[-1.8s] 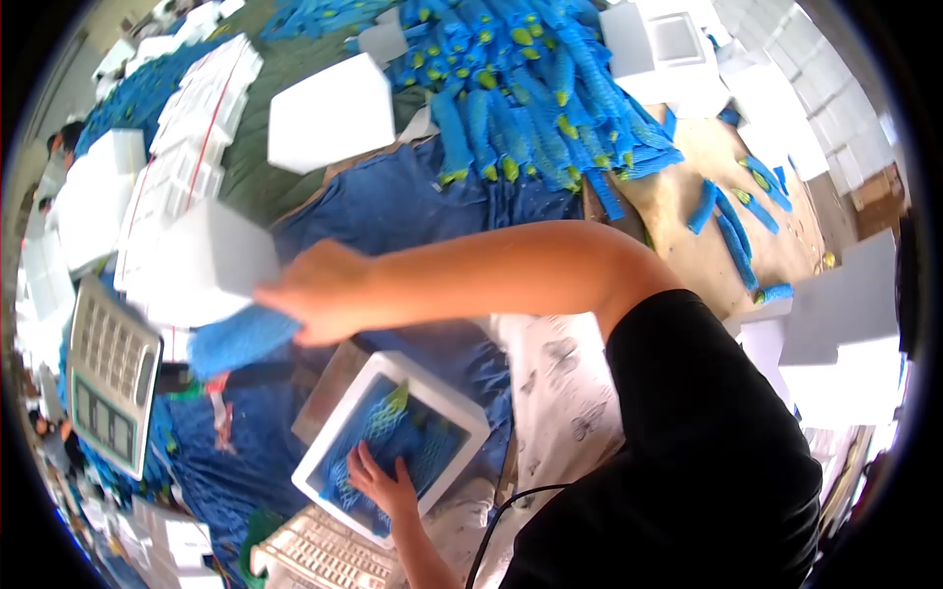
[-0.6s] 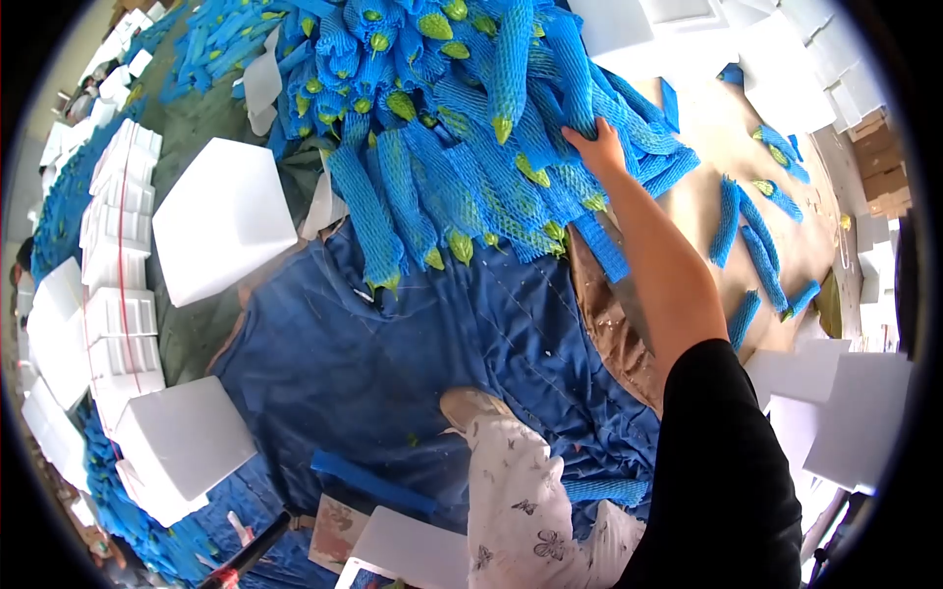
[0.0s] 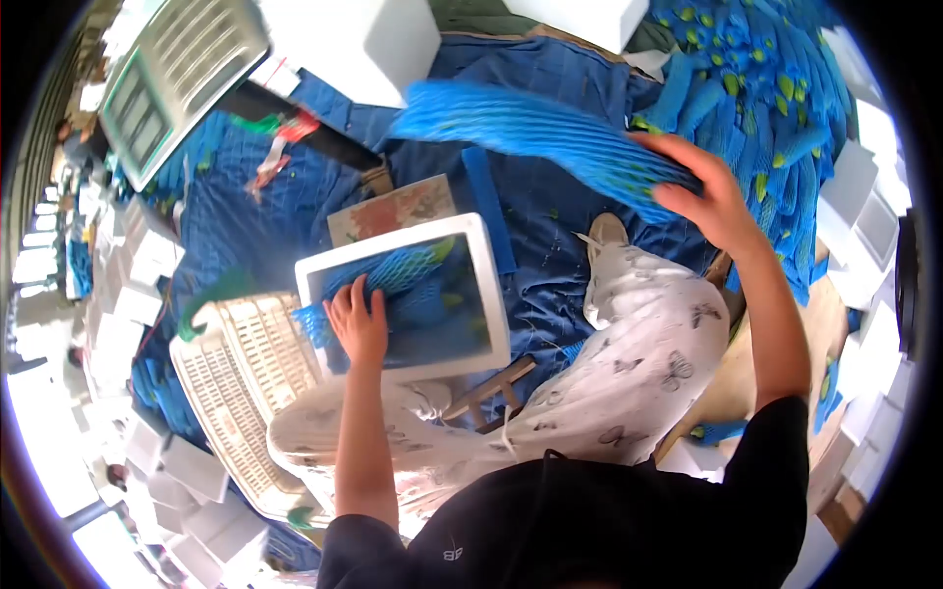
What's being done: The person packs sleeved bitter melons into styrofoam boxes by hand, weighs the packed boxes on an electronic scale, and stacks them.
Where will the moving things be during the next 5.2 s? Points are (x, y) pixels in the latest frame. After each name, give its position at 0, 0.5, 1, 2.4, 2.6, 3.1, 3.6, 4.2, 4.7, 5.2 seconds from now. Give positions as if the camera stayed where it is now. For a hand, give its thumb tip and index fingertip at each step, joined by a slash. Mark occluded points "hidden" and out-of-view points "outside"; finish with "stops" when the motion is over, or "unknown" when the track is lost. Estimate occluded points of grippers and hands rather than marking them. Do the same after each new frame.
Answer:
white styrofoam box: (582, 18) (582, 18) (582, 18) (582, 18) (582, 18) (582, 18) (582, 18) (582, 18) (582, 18) outside
bitter melon in blue net sleeve: (376, 283) (348, 311) (334, 301) (403, 281) (412, 290) hidden hidden hidden hidden hidden
bitter melon in blue net sleeve: (545, 135) (350, 278) (343, 272) (394, 255) (406, 262) hidden hidden hidden hidden hidden
left hand: (396, 297)/(378, 276) (369, 322)/(360, 306) (309, 339)/(299, 328) (343, 322)/(324, 300) (349, 316)/(329, 286) outside unknown
right hand: (650, 198)/(635, 144) (413, 273)/(382, 252) (396, 394)/(410, 386) (484, 308)/(502, 282) (496, 315)/(508, 296) unknown

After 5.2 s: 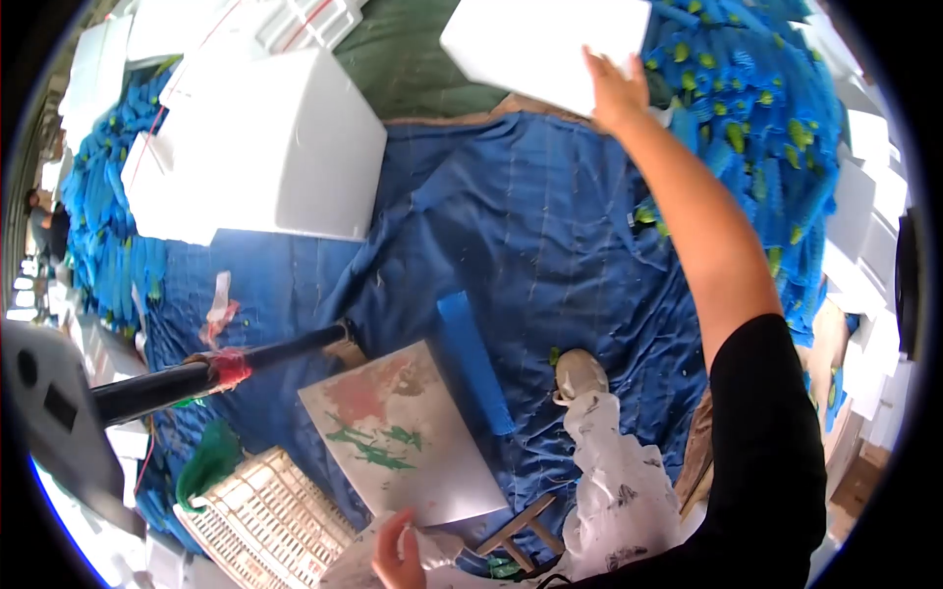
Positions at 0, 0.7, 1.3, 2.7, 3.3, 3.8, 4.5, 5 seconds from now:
white styrofoam box: (545, 47) (434, 429) (413, 454) (377, 474) (379, 500) (402, 464) stops
frozen plastic water bottle: hidden hidden (320, 522) (371, 502) hidden hidden hidden hidden
bitter melon in blue net sleeve: (677, 175) (677, 175) (677, 175) (677, 175) (677, 175) (680, 164) (638, 215) (623, 150)
left hand: (404, 531)/(401, 515) (300, 584)/(288, 582) (332, 531)/(311, 523) (404, 525)/(365, 492) (424, 496)/(409, 466) (414, 497)/(398, 483) (425, 489)/(406, 474) (426, 486)/(407, 471)
right hand: (606, 104)/(594, 58) (514, 569)/(492, 563) (466, 555)/(438, 542) (461, 529)/(441, 528) (443, 533)/(437, 530) (657, 195)/(690, 196) (632, 260)/(636, 249) (617, 179)/(639, 183)

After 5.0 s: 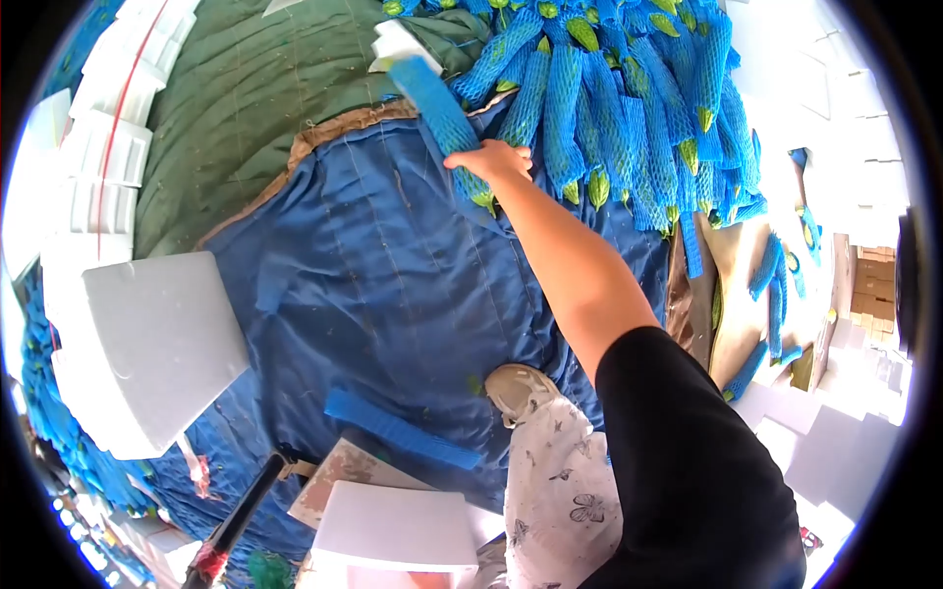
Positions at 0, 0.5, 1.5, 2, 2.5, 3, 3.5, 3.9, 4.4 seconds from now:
bitter melon in blue net sleeve: (443, 125) (526, 311) hidden hidden hidden hidden hidden hidden hidden
bitter melon in blue net sleeve: (525, 100) (566, 265) hidden hidden hidden hidden hidden hidden hidden
pair of bitter melons in blue net sleeves: (575, 125) (575, 125) (575, 125) (575, 125) (558, 115) (554, 123) outside (394, 576) (389, 566)
left hand: (430, 541)/(410, 533) (431, 541)/(410, 531) (427, 520)/(403, 508) (427, 531)/(404, 520) (429, 539)/(406, 528) (433, 545)/(411, 533) (456, 557)/(430, 540) (466, 568)/(435, 558) (406, 557)/(384, 556)
right hand: (450, 165)/(484, 149) (565, 355)/(577, 317) (727, 250)/(738, 231) (546, 187)/(595, 163) (529, 173)/(560, 142) (533, 181)/(557, 147) outside (433, 559)/(419, 565) (419, 556)/(403, 557)

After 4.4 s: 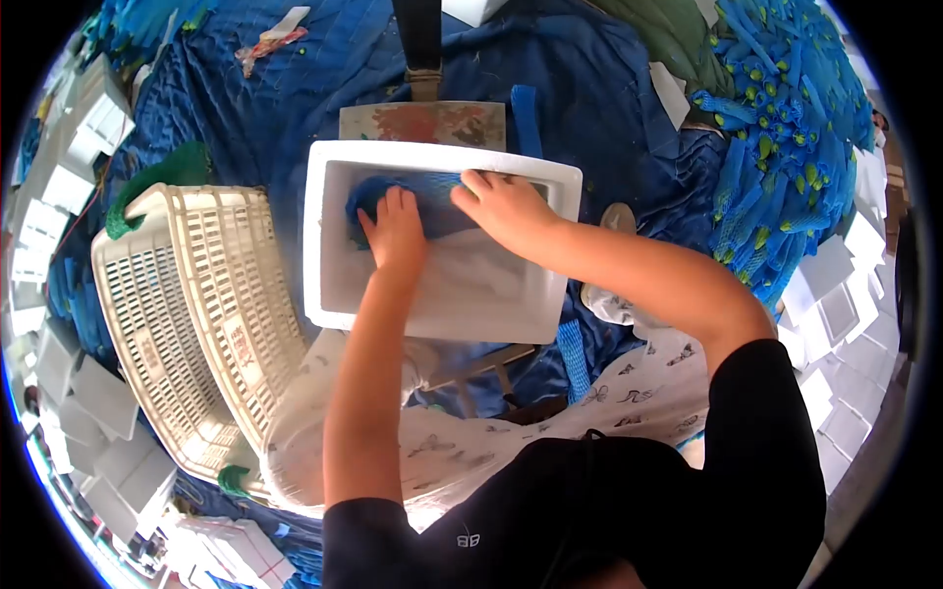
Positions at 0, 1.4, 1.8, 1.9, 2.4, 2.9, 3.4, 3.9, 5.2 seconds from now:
white styrofoam box: (441, 241) (418, 236) (422, 229) stops
pair of bitter melons in blue net sleeves: (420, 206) (417, 211) (381, 212) stops
bitter melon in blue net sleeve: hidden (729, 174) (729, 174) (729, 174) (747, 165) (737, 153) stops
pair of bitter melons in blue net sleeves: hidden hidden hidden hidden (743, 198) (738, 216) (712, 171) (709, 122) (418, 243)
bitter melon in blue net sleeve: hidden hidden hidden hidden hidden hidden (736, 171) hidden (730, 198)
left hand: (420, 229)/(413, 201) (325, 202)/(297, 166) (399, 213)/(383, 168) (463, 204)/(454, 165) (465, 219)/(437, 190) (462, 222)/(434, 192) (462, 227)/(436, 196) (547, 165)/(558, 124) (438, 277)/(399, 213)
right hand: (488, 210)/(476, 195) (480, 233)/(470, 219) (717, 183)/(722, 170) (716, 200)/(729, 200) (709, 184)/(726, 197) (712, 241)/(728, 244) (701, 199)/(711, 206) (691, 178)/(696, 165) (711, 222)/(724, 232)

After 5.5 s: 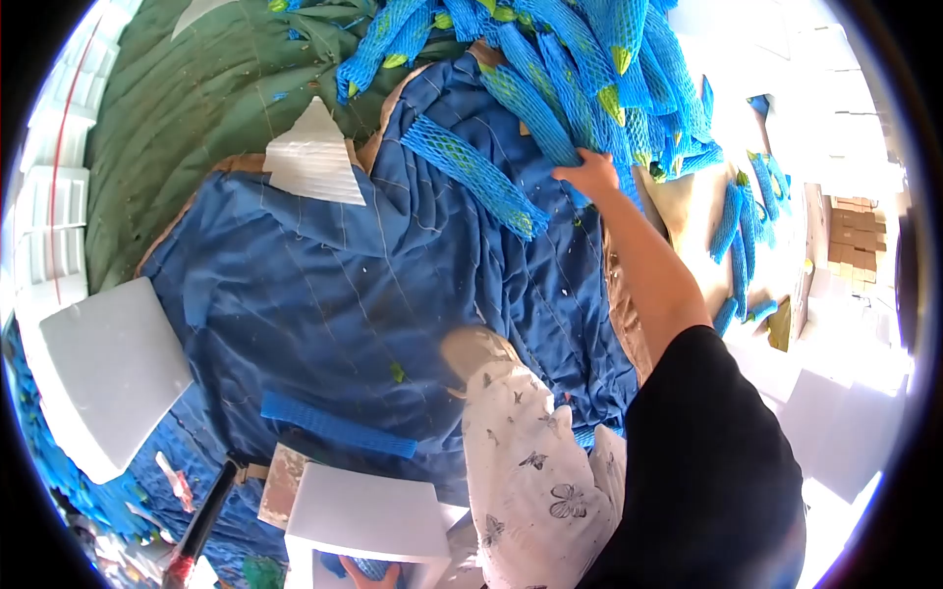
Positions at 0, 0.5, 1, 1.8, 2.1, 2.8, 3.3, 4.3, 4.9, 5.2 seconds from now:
pair of bitter melons in blue net sleeves: (371, 568) (379, 574) (385, 559) (377, 557) (379, 575) outside (389, 588) outside (399, 580) outside
bitter melon in blue net sleeve: (530, 118) (376, 330) outside outside outside outside outside outside outside outside
bitter melon in blue net sleeve: (557, 91) (386, 231) (279, 588) (257, 576) (262, 580) outside outside outside outside (330, 588)
left hand: (400, 564)/(341, 550) (420, 567)/(355, 559) (389, 569)/(360, 563) (373, 559)/(346, 558) (366, 571)/(352, 569) (422, 568)/(394, 555) (427, 567)/(411, 552) (400, 582)/(380, 578) (407, 557)/(385, 549) (420, 576)/(389, 570)
right hand: (551, 176)/(574, 151) (468, 377)/(462, 342) outside outside outside outside outside outside outside (395, 579)/outside

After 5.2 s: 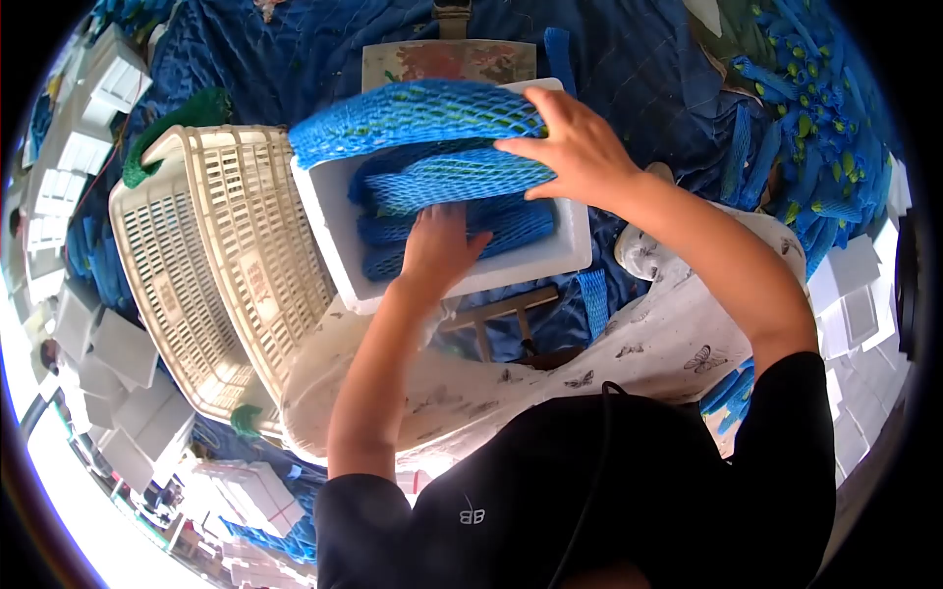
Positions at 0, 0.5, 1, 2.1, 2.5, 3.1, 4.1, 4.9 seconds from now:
white styrofoam box: (442, 199) (442, 199) (442, 199) (451, 174) (452, 143) stops
pair of bitter melons in blue net sleeves: (471, 230) (471, 230) (471, 230) (457, 211) hidden hidden hidden hidden
bitter melon in blue net sleeve: (460, 175) (468, 168) (483, 176) hidden hidden hidden hidden hidden
bitter melon in blue net sleeve: (423, 115) (441, 38) (433, 148) (453, 141) (490, 111) hidden hidden hidden
bitter melon in blue net sleeve: hidden hidden hidden hidden hidden (794, 160) (657, 150) (657, 150)
bitter melon in blue net sleeve: hidden hidden hidden hidden hidden hidden (793, 197) (742, 154)
bitter melon in blue net sleeve: hidden hidden hidden hidden hidden hidden (790, 172) (775, 151)
left hand: (485, 231)/(460, 193) (443, 199)/(439, 154) (456, 205)/(444, 166) (343, 194)/(317, 191) (532, 145)/(532, 100) (522, 139)/(508, 85) (527, 141)/(496, 95) (600, 86)/(593, 50)
right hand: (530, 182)/(507, 141) (571, 89)/(542, 87) (533, 160)/(479, 129) (558, 184)/(570, 185) (757, 156)/(751, 134) (785, 184)/(808, 193) (776, 203)/(789, 215) (757, 167)/(773, 172)

